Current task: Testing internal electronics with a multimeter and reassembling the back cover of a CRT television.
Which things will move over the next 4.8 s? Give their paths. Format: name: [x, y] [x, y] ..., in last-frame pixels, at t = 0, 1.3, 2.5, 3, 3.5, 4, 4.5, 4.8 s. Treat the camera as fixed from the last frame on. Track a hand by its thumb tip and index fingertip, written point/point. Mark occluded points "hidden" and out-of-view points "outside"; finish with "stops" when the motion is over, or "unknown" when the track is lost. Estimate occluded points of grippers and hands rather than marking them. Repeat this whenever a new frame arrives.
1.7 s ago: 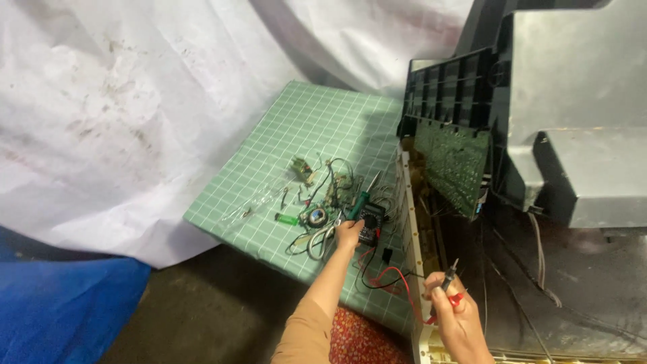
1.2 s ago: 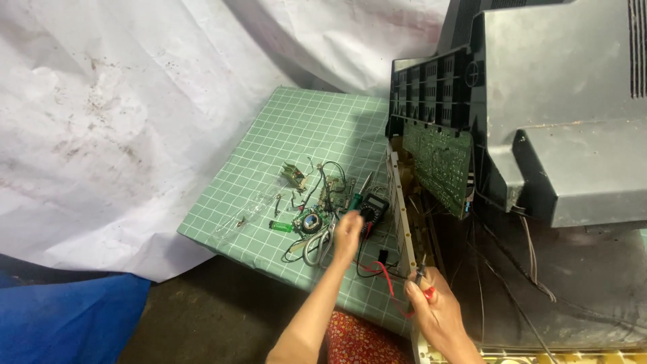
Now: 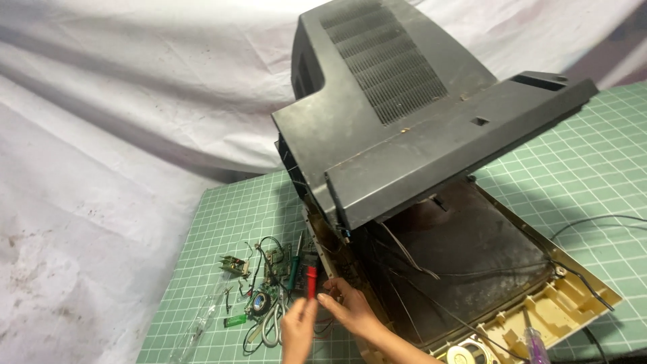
left hand: [315, 305]/[320, 305] [369, 329]/[355, 310] unknown
right hand: [321, 297]/[326, 298] [485, 317]/[479, 310] [447, 285]/[458, 278] [449, 283]/[466, 278] [447, 287]/[460, 278] [452, 279]/[456, 276] [570, 285]/[584, 274] [548, 283]/[556, 268]

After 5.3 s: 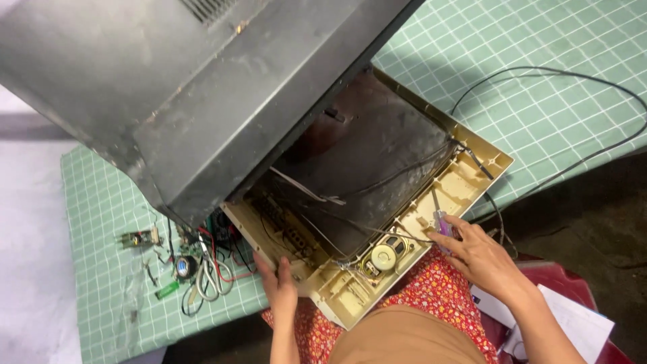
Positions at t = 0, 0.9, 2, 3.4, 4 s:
purple-handled screwdriver: [441, 220] [458, 215] [441, 210] [437, 224] [453, 254]
left hand: [281, 260]/[254, 254] [280, 260]/[253, 254] [281, 259]/[256, 253] [296, 265]/[254, 246] [414, 314]/[419, 287]
right hand: [451, 257]/[429, 233] [461, 218]/[473, 206] [429, 233]/[430, 216] [424, 239]/[437, 216] [478, 273]/[467, 250]

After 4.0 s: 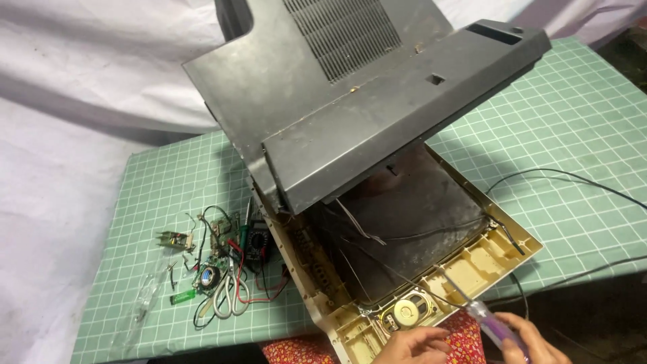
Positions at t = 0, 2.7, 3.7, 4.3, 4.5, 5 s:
purple-handled screwdriver: [482, 314] hidden hidden [250, 291] stops
dark gray television back cover: [349, 86] [349, 86] [348, 69] [350, 69] [359, 72] [397, 121]
left hand: [445, 355]/[448, 336] [237, 232]/[219, 233] [219, 76]/[172, 63] [229, 83]/[196, 70] [228, 86]/[206, 76] [288, 133]/[263, 114]
right hand: [506, 338]/[497, 314] [502, 135]/[518, 118] [418, 96]/[427, 98] [433, 110]/[438, 109] [439, 120]/[445, 125] [467, 179]/[468, 187]

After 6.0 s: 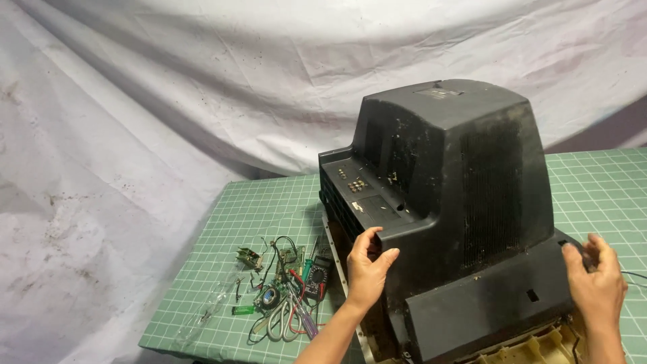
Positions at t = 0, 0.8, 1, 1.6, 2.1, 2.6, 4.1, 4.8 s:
left hand: [395, 249]/[382, 229] [403, 256]/[392, 236] [400, 255]/[390, 236] [401, 253]/[390, 235] [397, 253]/[385, 235] [368, 265]/[358, 249] [377, 291]/[353, 265] [346, 296]/[339, 283]
right hand: [567, 249]/[587, 239] [576, 235]/[576, 245] [601, 254]/[594, 265] [578, 283]/[599, 298] [587, 289]/[602, 297] [589, 292]/[612, 295] [581, 359]/outside outside

